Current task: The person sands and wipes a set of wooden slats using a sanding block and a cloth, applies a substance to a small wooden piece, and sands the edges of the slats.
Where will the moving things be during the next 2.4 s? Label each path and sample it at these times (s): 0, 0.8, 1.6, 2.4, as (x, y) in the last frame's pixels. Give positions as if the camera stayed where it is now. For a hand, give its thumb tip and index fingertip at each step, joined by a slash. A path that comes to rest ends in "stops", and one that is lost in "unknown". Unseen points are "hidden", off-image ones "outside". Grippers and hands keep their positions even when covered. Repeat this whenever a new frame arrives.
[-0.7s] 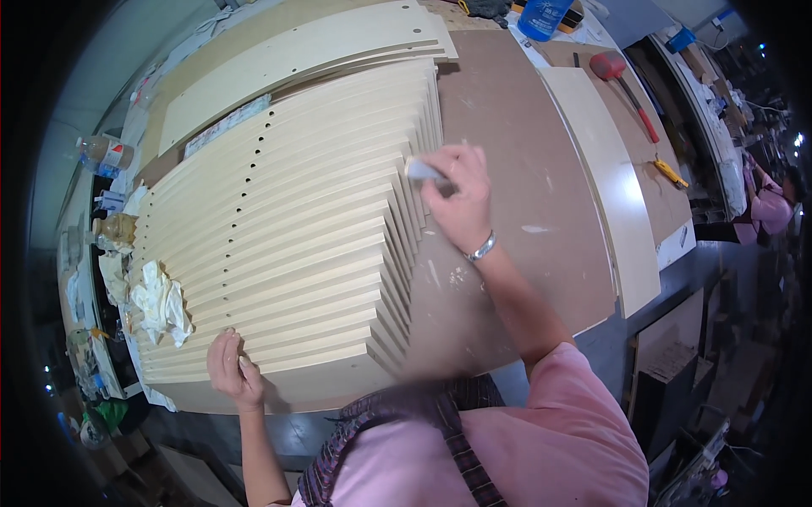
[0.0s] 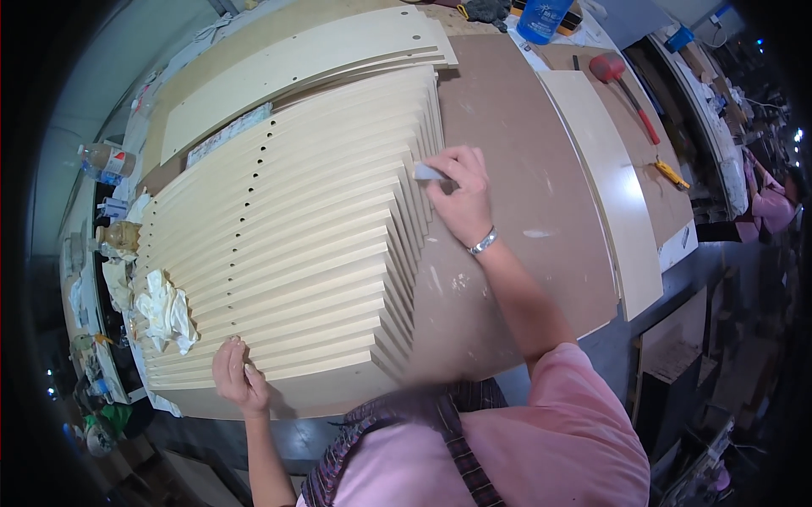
small gray scraper blade: (430, 174) (427, 154) (427, 178) (412, 202)
right hand: (437, 176)/(429, 160) (434, 161)/(431, 141) (427, 188)/(426, 167) (422, 210)/(417, 192)

